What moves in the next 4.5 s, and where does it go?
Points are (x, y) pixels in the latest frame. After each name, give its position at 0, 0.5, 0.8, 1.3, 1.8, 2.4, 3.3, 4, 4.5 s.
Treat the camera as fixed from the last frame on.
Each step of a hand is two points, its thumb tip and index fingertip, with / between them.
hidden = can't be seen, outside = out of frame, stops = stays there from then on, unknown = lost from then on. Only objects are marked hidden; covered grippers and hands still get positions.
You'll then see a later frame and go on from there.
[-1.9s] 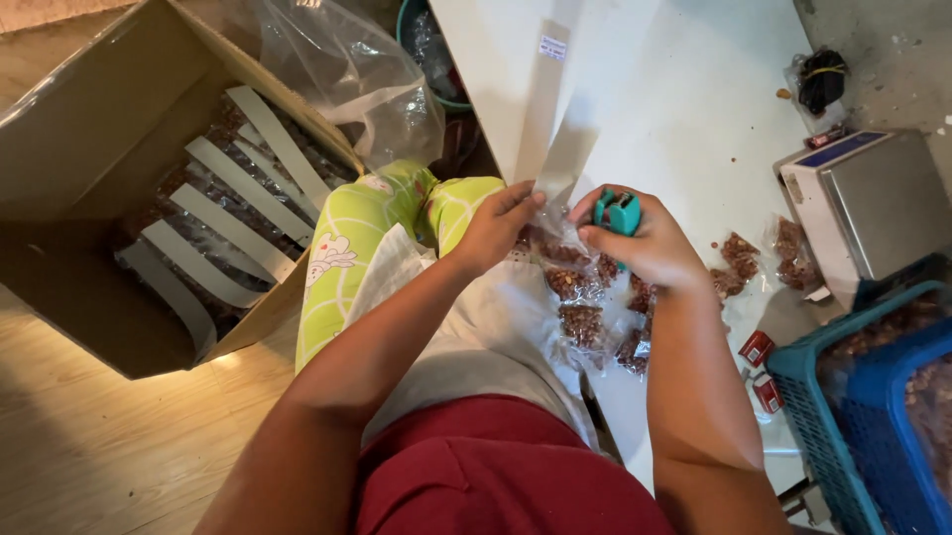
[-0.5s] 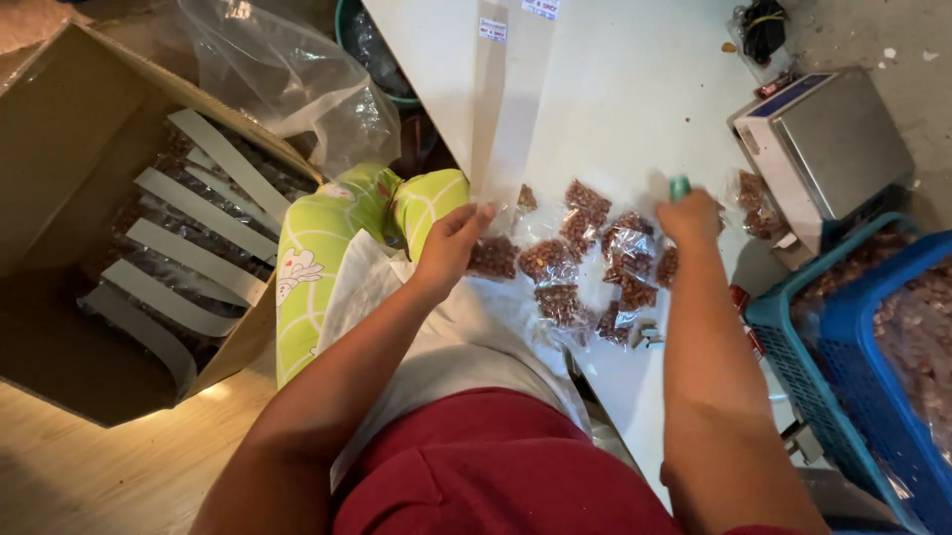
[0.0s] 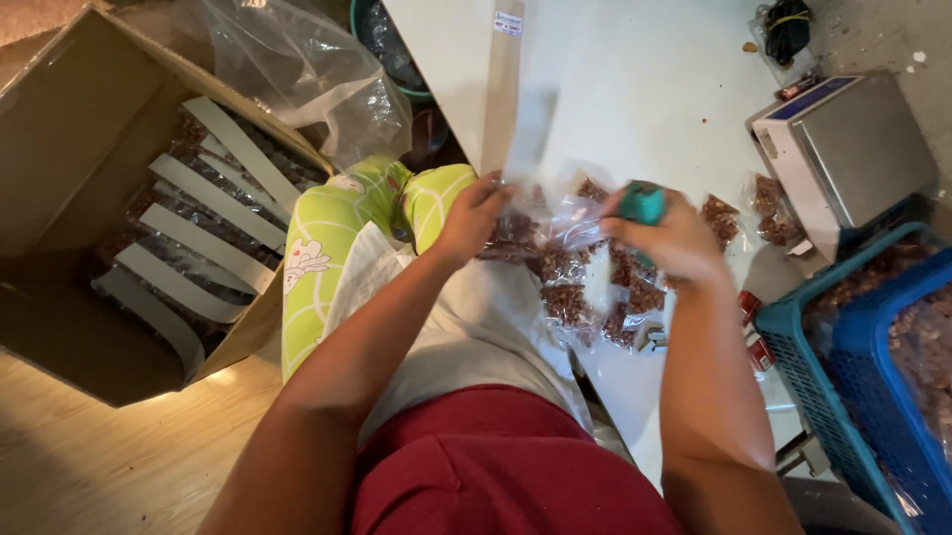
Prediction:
teal stapler: (641, 207) (620, 164) (598, 171) (665, 226) (655, 234) (593, 189) (622, 168) (584, 215) (592, 179)
white labelled cardboard strip: (535, 111) (596, 88) (653, 102) (532, 124) (528, 125) (570, 112) (557, 142) (553, 137) (592, 125)
small clear snack packet: (506, 245) (502, 258) (499, 266) (495, 278) (493, 281) (512, 274) (525, 300) (506, 297) (511, 300)
small clear snack packet: (568, 226) (544, 223) (528, 237) (504, 257) (505, 251) hidden hidden hidden hidden
small clear snack packet: hidden hidden hidden (631, 235) (628, 242) (535, 233) (542, 253) hidden hidden
small clear snack packet: (592, 192) (592, 192) (592, 192) (592, 192) (592, 192) (592, 193) (591, 194) (528, 228) (547, 231)
left hand: (514, 186)/(515, 171) (536, 189)/(542, 172) (548, 198)/(565, 156) (517, 215)/(508, 206) (510, 216)/(511, 199) (538, 197)/(545, 191) (529, 223)/(529, 210) (515, 192)/(533, 192) (531, 213)/(542, 174)
right hand: (604, 233)/(605, 215) (591, 153)/(597, 163) (655, 123)/(608, 143) (655, 254)/(666, 243) (647, 255)/(658, 239) (550, 206)/(564, 195) (587, 183)/(611, 178) (538, 213)/(559, 228) (628, 103)/(594, 126)

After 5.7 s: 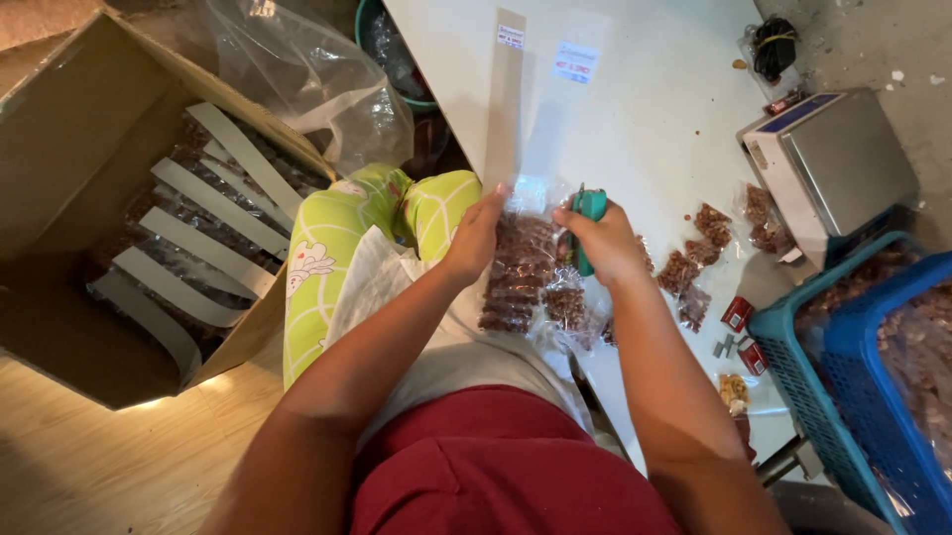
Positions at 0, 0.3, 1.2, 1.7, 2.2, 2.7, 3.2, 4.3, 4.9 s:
teal stapler: (588, 217) (612, 194) (629, 251) (598, 202) (605, 175) (654, 193) (706, 205) (617, 158) (616, 168)
white labelled cardboard strip: (543, 156) (555, 161) (523, 165) (544, 169) (570, 163) (534, 163) (524, 153) (578, 150) (596, 160)
small clear snack packet: hidden hidden (627, 241) (534, 219) (550, 219) (532, 223) (521, 216) hidden hidden
small clear snack packet: (711, 224) (711, 224) (711, 224) (711, 224) (711, 224) (711, 224) (646, 201) (562, 216) (569, 224)
left hand: (500, 190)/(517, 188) (525, 208)/(530, 186) (513, 203)/(513, 187) (517, 187)/(530, 184) (534, 199)/(547, 162) (523, 186)/(530, 180) (525, 177)/(516, 159) (543, 188)/(560, 138) (559, 198)/(581, 147)
right hand: (555, 212)/(563, 210) (587, 176)/(589, 182) (621, 266)/(620, 241) (561, 201)/(569, 204) (661, 112)/(620, 147) (636, 167)/(642, 171) (669, 207)/(678, 195) (666, 101)/(616, 128) (682, 122)/(632, 143)

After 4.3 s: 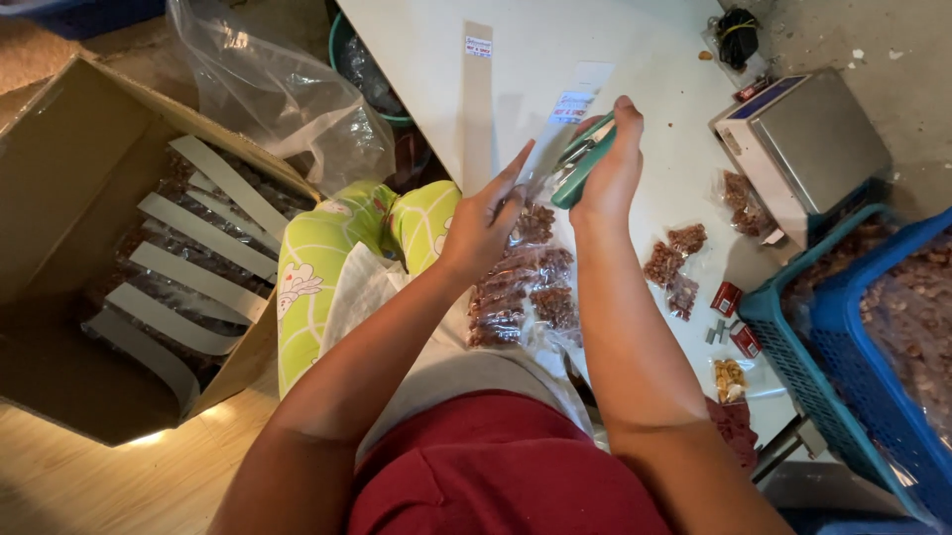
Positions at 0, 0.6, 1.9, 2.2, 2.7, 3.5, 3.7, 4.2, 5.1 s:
teal stapler: (583, 160) (585, 170) (621, 199) (616, 178) (592, 142) (697, 156) (697, 188) (685, 140) (593, 107)
white labelled cardboard strip: (546, 156) (564, 164) (488, 143) (501, 149) (528, 146) (511, 145) (500, 140) (506, 138) (559, 132)
small clear snack packet: (534, 221) (541, 229) (502, 196) (499, 204) hidden hidden hidden hidden hidden
small clear snack packet: (663, 263) (663, 263) (635, 175) (549, 219) (522, 199) (515, 195) (508, 195) (509, 184) hidden
small clear snack packet: (686, 239) (686, 239) (686, 239) (686, 239) (686, 239) (674, 203) (672, 199) (622, 152) (550, 177)
left hand: (516, 195)/(528, 146) (531, 205)/(548, 153) (485, 157)/(479, 158) (506, 170)/(495, 144) (513, 164)/(517, 142) (503, 163)/(498, 160) (488, 160)/(481, 160) (504, 140)/(498, 127) (536, 158)/(542, 112)
right hand: (623, 103)/(580, 132) (642, 121)/(598, 145) (616, 211)/(636, 196) (581, 198)/(581, 182) (566, 136)/(564, 134) (673, 161)/(684, 155) (666, 200)/(680, 194) (649, 137)/(654, 140) (643, 31)/(602, 70)

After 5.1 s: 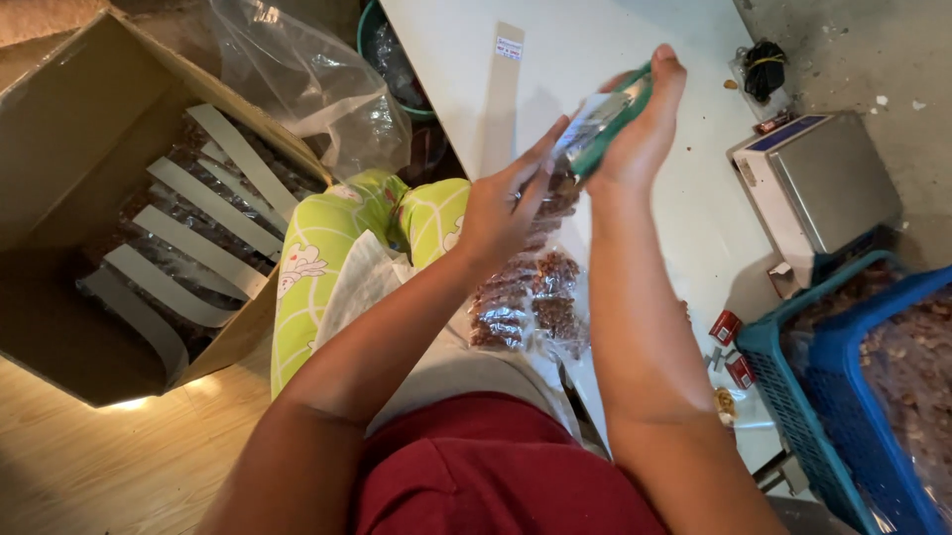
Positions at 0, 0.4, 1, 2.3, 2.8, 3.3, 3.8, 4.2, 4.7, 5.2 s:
teal stapler: (610, 125) (635, 126) (677, 190) (554, 221) (561, 222) (587, 201) (607, 190) (591, 182) (577, 206) (651, 259)
white labelled cardboard strip: (573, 146) (550, 147) (408, 185) hidden hidden hidden hidden hidden hidden hidden
white labelled cardboard strip: (498, 110) (498, 110) (498, 110) (465, 99) (493, 107) (555, 113) (566, 112) (572, 108) (638, 125) (550, 108)
small clear snack packet: (495, 337) (489, 338) (420, 344) hidden hidden hidden hidden hidden hidden hidden
small clear snack packet: (559, 190) (542, 193) (403, 260) hidden hidden hidden hidden hidden hidden hidden
left hand: (548, 170)/(558, 124) (530, 158)/(534, 137) (400, 205)/(398, 212) (450, 165)/(441, 154) (486, 189)/(483, 180) (536, 224)/(538, 209) (528, 204)/(526, 190) (523, 205)/(525, 178) (538, 228)/(541, 208) (524, 227)/(521, 193)
right hand: (667, 55)/(622, 90) (707, 84)/(650, 85) (745, 177)/(712, 159) (534, 253)/(553, 230) (537, 248)/(531, 225) (538, 225)/(560, 205) (637, 135)/(600, 164) (638, 134)/(586, 151) (618, 162)/(590, 179) (621, 273)/(622, 260)

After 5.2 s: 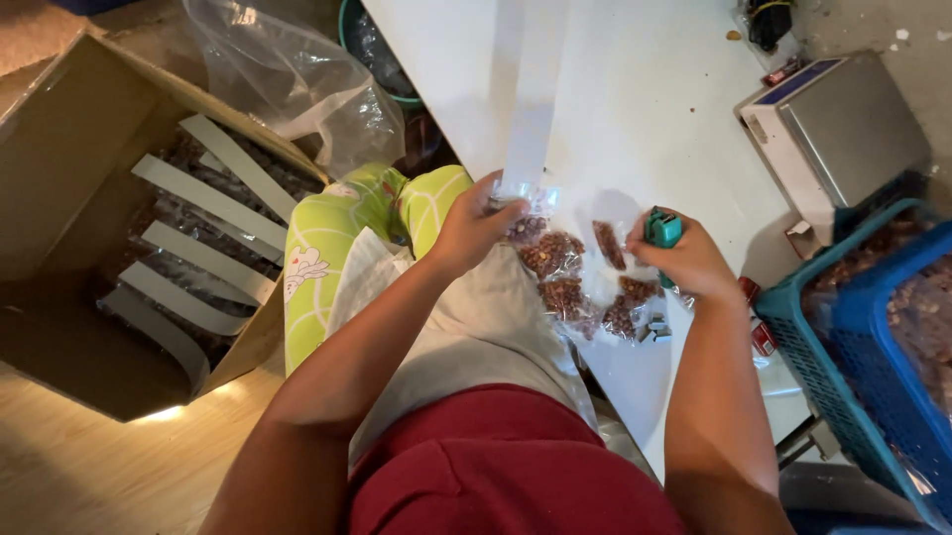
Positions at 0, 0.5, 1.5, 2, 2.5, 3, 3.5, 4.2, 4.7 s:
teal stapler: (662, 232) (618, 178) (701, 204) (638, 225) (629, 179) (613, 181) (628, 274) (592, 350) (570, 283)
white labelled cardboard strip: (537, 82) (602, 73) (528, 101) (523, 93) (615, 82) (670, 109) (523, 108) (517, 140) (517, 140)
small clear snack packet: (525, 226) (515, 238) (497, 260) hidden hidden hidden (486, 281) hidden hidden
small clear snack packet: (610, 244) (553, 216) (503, 242) (502, 230) hidden hidden hidden hidden hidden
small clear snack packet: (657, 238) (657, 238) (657, 238) (572, 238) (557, 227) (527, 234) (501, 240) (497, 232) (497, 232)
left hand: (526, 210)/(521, 174) (544, 190)/(545, 172) (505, 205)/(504, 211) (509, 189)/(500, 172) (547, 193)/(550, 178) (574, 221)/(588, 171) (504, 208)/(489, 209) (550, 305)/(575, 306) (539, 271)/(549, 275)
right hand: (631, 248)/(631, 235) (556, 184)/(585, 173) (681, 218)/(690, 220) (609, 264)/(609, 241) (564, 184)/(603, 165) (662, 130)/(616, 157) (609, 288)/(625, 262) (581, 394)/(578, 381) (711, 322)/(728, 333)

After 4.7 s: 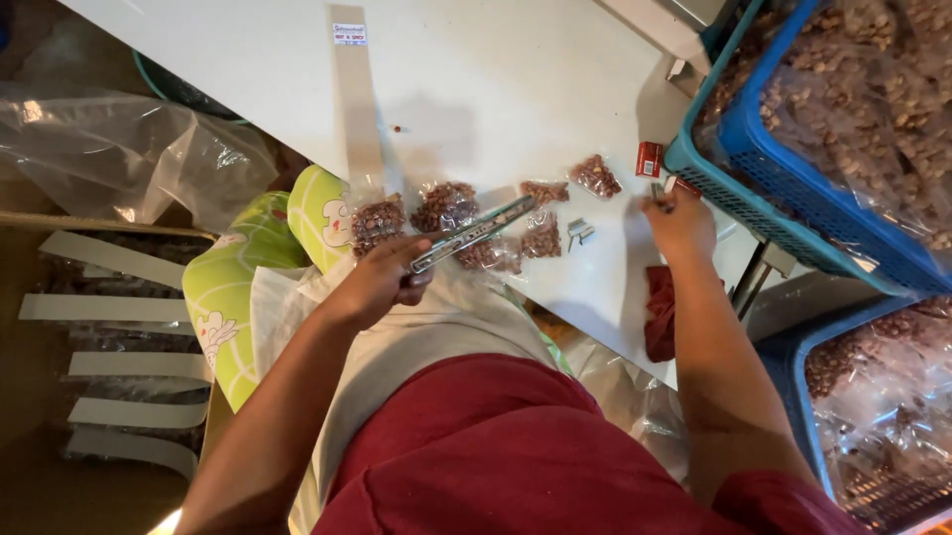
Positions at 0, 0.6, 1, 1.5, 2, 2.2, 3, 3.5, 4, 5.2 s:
teal stapler: (469, 236) (467, 224) (437, 243) (448, 221) (549, 179) (536, 242) (461, 159) (475, 136) (432, 142) (445, 183)
white labelled cardboard strip: (359, 116) (359, 116) (359, 116) (359, 116) (359, 116) (359, 113) (388, 77) (391, 63) (460, 46) (394, 97)
small clear snack packet: (378, 218) (378, 218) (378, 218) (384, 226) (390, 233) (392, 236) hidden hidden hidden hidden
small clear snack packet: (540, 238) (540, 238) (540, 238) (540, 238) (540, 238) (521, 251) (427, 216) (422, 211) hidden hidden
small clear snack packet: (544, 192) (544, 192) (544, 192) (544, 192) (544, 192) (544, 192) (544, 192) (544, 192) (544, 192) (421, 229)
row of metal staples: (657, 192) (547, 222) (415, 252) hidden hidden hidden hidden hidden hidden hidden
left hand: (430, 240)/(447, 238) (422, 222)/(429, 237) (424, 227)/(433, 242) (403, 207)/(428, 208) (446, 218)/(413, 183) (390, 203)/(349, 184) (399, 193)/(405, 178) (392, 205)/(384, 163) (415, 205)/(387, 148) (383, 187)/(391, 181)
right hand: (637, 205)/(657, 207) (546, 234)/(545, 180) (426, 255)/(418, 238) (498, 190)/(502, 193) (516, 189)/(523, 158) (529, 262)/(540, 232) (426, 180)/(432, 171) (450, 116)/(448, 129) (452, 64)/(425, 116) (412, 217)/(409, 203)

